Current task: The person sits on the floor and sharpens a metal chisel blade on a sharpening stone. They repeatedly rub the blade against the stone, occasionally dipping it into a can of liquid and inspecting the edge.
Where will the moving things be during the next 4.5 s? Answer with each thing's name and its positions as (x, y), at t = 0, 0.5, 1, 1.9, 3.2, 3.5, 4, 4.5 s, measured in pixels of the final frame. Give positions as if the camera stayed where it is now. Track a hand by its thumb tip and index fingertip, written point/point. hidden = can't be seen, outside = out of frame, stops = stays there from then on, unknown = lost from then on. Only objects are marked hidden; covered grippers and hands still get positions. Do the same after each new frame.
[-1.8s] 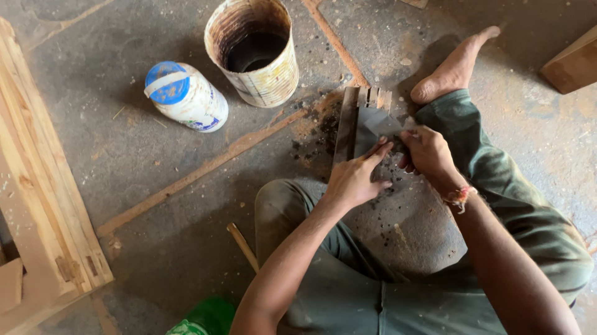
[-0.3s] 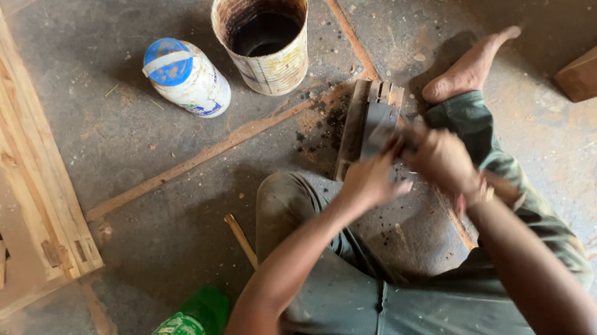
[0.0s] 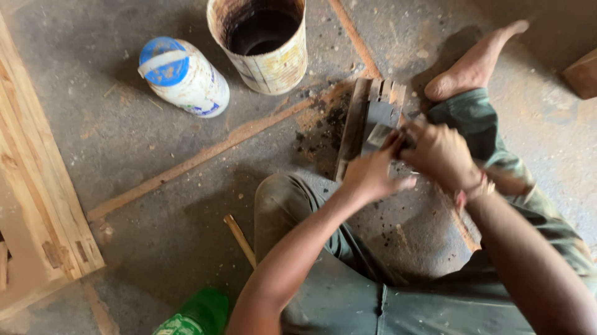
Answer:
wide metal chisel with wooden handle: (442, 160) (421, 170) (421, 173) (422, 143) (447, 157) (442, 195) (446, 189) (450, 132)
left hand: (407, 183)/(393, 135) (395, 192)/(390, 148) (394, 180)/(382, 123) (372, 140)/(379, 112) (409, 177)/(399, 128) (411, 210)/(391, 154) (416, 210)/(394, 154) (418, 151)/(413, 108)
right hand: (400, 146)/(409, 138) (413, 145)/(405, 151) (386, 158)/(394, 148) (397, 130)/(399, 107) (415, 131)/(415, 122) (396, 176)/(404, 154) (405, 168)/(407, 163) (419, 116)/(435, 105)

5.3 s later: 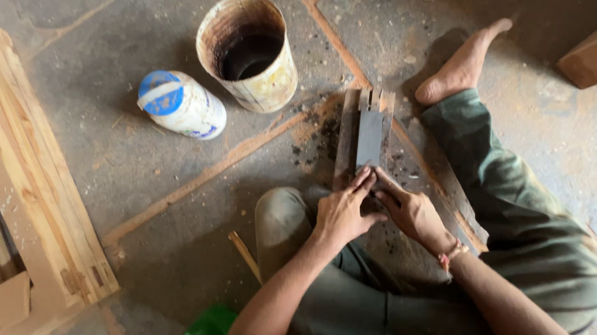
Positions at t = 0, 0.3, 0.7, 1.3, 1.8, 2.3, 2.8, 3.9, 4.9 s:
wide metal chisel with wooden handle: (412, 212) (414, 148) (406, 167) (423, 163) (421, 156) (430, 165) (443, 144) (412, 172) (403, 195)
left hand: (388, 208)/(369, 163) (387, 148)/(378, 115) (354, 155)/(368, 127) (396, 184)/(389, 140) (393, 184)/(387, 139) (399, 195)/(385, 139) (410, 183)/(394, 127) (388, 173)/(371, 123) (352, 186)/(365, 154)
right hand: (378, 193)/(379, 161) (386, 133)/(390, 108) (377, 149)/(382, 123) (410, 144)/(408, 137) (403, 142)/(406, 141) (387, 159)/(400, 148) (403, 143)/(402, 132) (397, 136)/(392, 160) (377, 178)/(380, 150)

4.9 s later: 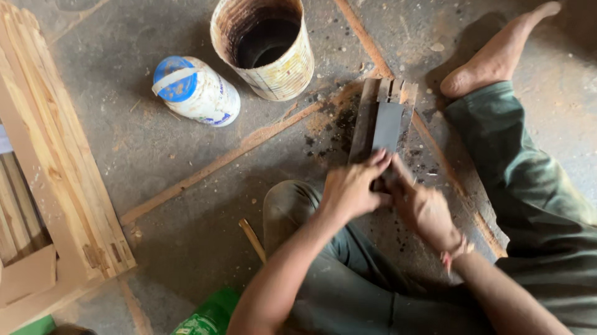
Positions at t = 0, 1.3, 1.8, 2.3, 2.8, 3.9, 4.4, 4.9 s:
wide metal chisel with wooden handle: (422, 207) (474, 272) (472, 272) (466, 272) (468, 268) (470, 276) (453, 263) (462, 275)
left hand: (368, 193)/(384, 161) (445, 242)/(422, 186) (455, 236)/(438, 185) (453, 235)/(439, 191) (447, 239)/(437, 200) (467, 265)/(460, 218) (451, 259)/(449, 217) (456, 265)/(452, 220)
right hand: (395, 187)/(400, 158) (429, 264)/(460, 224) (428, 264)/(459, 226) (423, 263)/(454, 226) (423, 256)/(454, 223) (424, 269)/(453, 231) (422, 268)/(450, 230) (419, 268)/(445, 229)

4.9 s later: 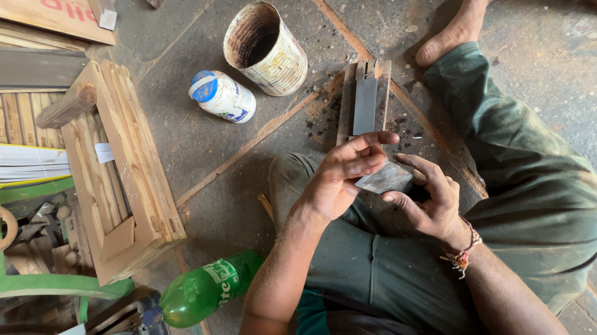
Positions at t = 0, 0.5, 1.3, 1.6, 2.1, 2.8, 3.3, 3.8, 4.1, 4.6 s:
wide metal chisel with wooden handle: (412, 190) (413, 191) (411, 185) (379, 174) (382, 178) (388, 186) (410, 203) (415, 204) (423, 199) (460, 175)
left hand: (373, 163)/(391, 138) (374, 165)/(391, 140) (362, 166)/(385, 149) (346, 164)/(358, 161) unknown
right hand: (386, 197)/(406, 157) (387, 198)/(406, 156) (396, 197)/(412, 161) (390, 180)/(381, 169) unknown

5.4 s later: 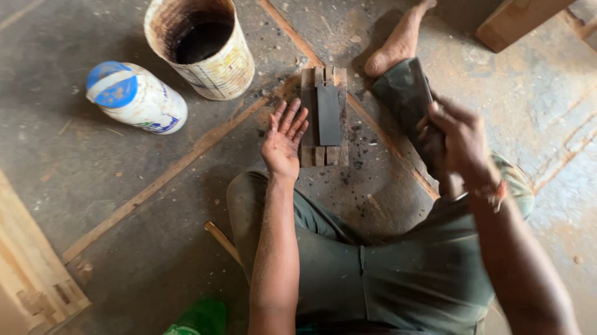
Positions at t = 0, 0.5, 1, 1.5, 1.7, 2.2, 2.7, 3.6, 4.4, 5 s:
wide metal chisel with wooden handle: (437, 128) (489, 121) (537, 140) (482, 110) (493, 107) (518, 121) (547, 150) (451, 228) (442, 237) (573, 259)
left hand: (269, 119)/(285, 101) (270, 115)/(282, 97) (273, 111)/(284, 93) (277, 110)/(287, 93) (277, 111)/(287, 94) (275, 110)/(286, 94) (272, 110)/(284, 94) (275, 113)/(287, 97) (279, 112)/(290, 97) (282, 112)/(294, 97)
right hand: (433, 110)/(426, 99) (449, 121)/(446, 111) (486, 143)/(488, 124) (453, 103)/(463, 114) (450, 102)/(471, 103) (479, 115)/(502, 124) (511, 139)/(536, 157) (447, 222)/(450, 218) (448, 234)/(442, 224) (559, 245)/(556, 228)

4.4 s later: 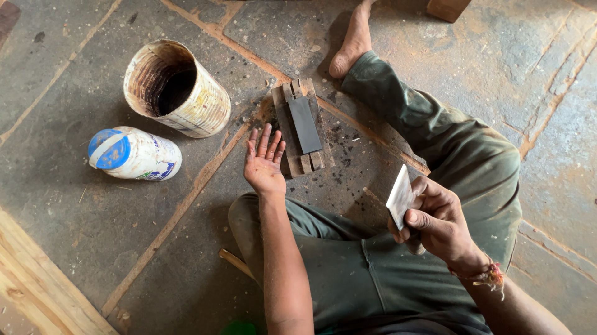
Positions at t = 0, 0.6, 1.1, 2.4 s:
wide metal chisel with wooden handle: (409, 216) (557, 205) outside (544, 192)
right hand: (412, 211)/(407, 204) (540, 195)/(529, 179) outside/(570, 219) (543, 184)/(555, 175)

